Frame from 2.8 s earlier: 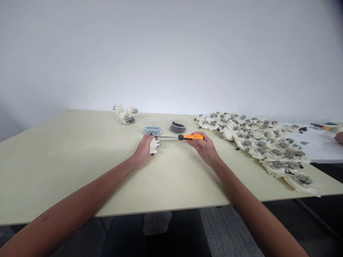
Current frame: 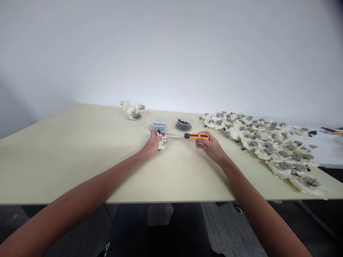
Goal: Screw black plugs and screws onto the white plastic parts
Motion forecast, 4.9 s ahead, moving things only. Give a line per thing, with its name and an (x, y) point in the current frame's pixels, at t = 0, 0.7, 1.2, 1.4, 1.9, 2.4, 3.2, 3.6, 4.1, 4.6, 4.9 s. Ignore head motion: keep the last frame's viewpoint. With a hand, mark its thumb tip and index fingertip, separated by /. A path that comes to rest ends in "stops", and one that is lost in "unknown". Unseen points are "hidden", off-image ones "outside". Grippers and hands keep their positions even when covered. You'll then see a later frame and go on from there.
orange-handled screwdriver: (189, 136) (189, 137) (190, 137) (189, 140) (190, 135) (192, 129) stops
right hand: (199, 139)/(199, 135) (200, 135)/(198, 140) (202, 134)/(201, 141) (198, 142)/(196, 139) (200, 134)/(200, 132) (201, 132)/(202, 126) (201, 134)/(205, 139) (200, 131)/(201, 127) (200, 132)/(202, 126) (200, 132)/(201, 126) (201, 129)/(205, 134)

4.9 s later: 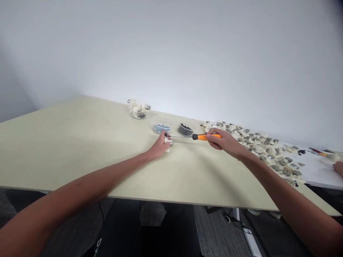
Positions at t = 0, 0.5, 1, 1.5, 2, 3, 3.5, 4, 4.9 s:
right hand: (206, 136)/(209, 140) (204, 140)/(204, 137) (204, 142)/(206, 139) (205, 141)/(205, 142) (205, 146)/(207, 148) (207, 135)/(212, 144) (206, 146)/(206, 146) (204, 144)/(206, 149) (202, 147)/(201, 146)

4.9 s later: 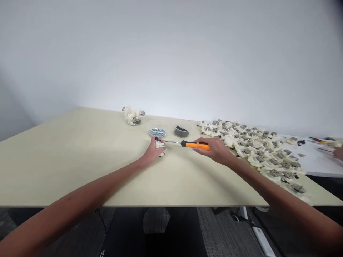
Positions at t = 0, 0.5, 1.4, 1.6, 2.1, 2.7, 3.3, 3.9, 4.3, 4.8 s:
orange-handled screwdriver: (185, 143) (190, 145) (194, 154) (197, 156) (196, 159) (195, 156) (198, 160) (199, 157) (200, 162) (201, 158)
white plastic part with metal center: (160, 147) (163, 148) (165, 154) (167, 154) (167, 153) (164, 159) (167, 154) (167, 161) (167, 157) (170, 156)
left hand: (165, 149)/(161, 141) (165, 151)/(164, 143) (168, 156)/(166, 148) (169, 162)/(169, 151) (167, 161)/(169, 150) (165, 159)/(169, 152) (168, 162)/(169, 150) (167, 162)/(171, 154) (169, 163)/(170, 153) (170, 159)/(173, 149)
right hand: (195, 148)/(194, 147) (200, 149)/(199, 149) (203, 163)/(199, 155) (205, 159)/(208, 165) (205, 158)/(203, 167) (209, 164)/(201, 158) (206, 159)/(204, 168) (215, 163)/(204, 157) (207, 165)/(209, 173) (208, 165)/(205, 162)

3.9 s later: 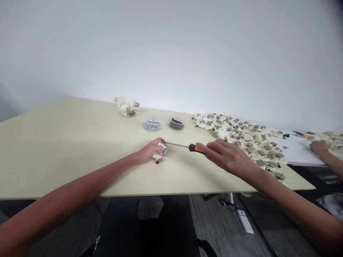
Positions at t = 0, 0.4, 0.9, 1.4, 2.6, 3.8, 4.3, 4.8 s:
orange-handled screwdriver: (193, 148) (194, 152) (195, 149) (192, 150) (191, 149) (189, 145) (182, 141) (192, 147)
white plastic part with metal center: (161, 152) (162, 148) (164, 148) (161, 148) (164, 138) (160, 139) (164, 140) (164, 141)
left hand: (161, 153)/(165, 145) (163, 154)/(164, 145) (164, 150)/(167, 141) (164, 153)/(163, 144) (164, 145)/(166, 133) (164, 141)/(161, 131) (167, 136)/(166, 133) (167, 137)/(163, 134)
right hand: (208, 153)/(198, 148) (200, 155)/(202, 163) (201, 156)/(198, 152) (198, 155)/(196, 156) (195, 152)/(192, 158) (193, 148)/(193, 152) (181, 143)/(183, 136) (166, 142)/(166, 138)

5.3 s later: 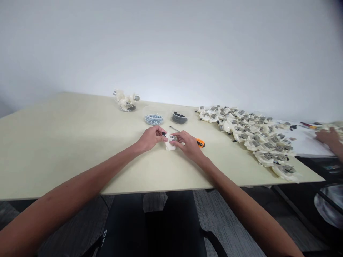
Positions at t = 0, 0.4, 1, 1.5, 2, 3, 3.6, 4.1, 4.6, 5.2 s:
white plastic part with metal center: (170, 141) (170, 140) (173, 137) (173, 137) (173, 136) (161, 131) (72, 124) (79, 122) (73, 121) (73, 121)
white plastic part with metal center: (254, 143) (254, 143) (254, 143) (254, 143) (254, 143) (254, 143) (247, 144) (242, 145) (187, 148) (163, 146)
left hand: (169, 139)/(165, 134) (166, 137)/(162, 134) (165, 137)/(167, 136) (166, 132)/(167, 131) (169, 132)/(167, 127) (174, 140)/(158, 127) (74, 125)/(67, 126) (87, 121)/(78, 113) (144, 126)/(144, 127) (157, 123)/(155, 121)
right hand: (172, 142)/(170, 137) (171, 141)/(171, 136) (174, 140)/(172, 133) (175, 137)/(175, 131) (177, 132)/(175, 131) (169, 127)/(166, 125) (244, 137)/(248, 131) (243, 143)/(241, 141) (186, 146)/(184, 142) (176, 112)/(177, 114)

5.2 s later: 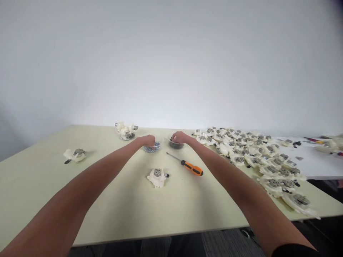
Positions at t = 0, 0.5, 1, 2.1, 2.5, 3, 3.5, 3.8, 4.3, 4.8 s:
small silver screw: hidden hidden (158, 135) (156, 160) stops
left hand: (154, 150)/(152, 148) (155, 147)/(154, 147) (159, 136)/(157, 136) (157, 160)/(157, 161) stops
right hand: (171, 139)/(173, 140) (170, 142)/(171, 141) (202, 104)/(200, 104) (161, 161)/(161, 156) (163, 159)/(163, 156) (162, 162)/(161, 158) (162, 161)/(161, 157) (160, 164)/(160, 158) stops

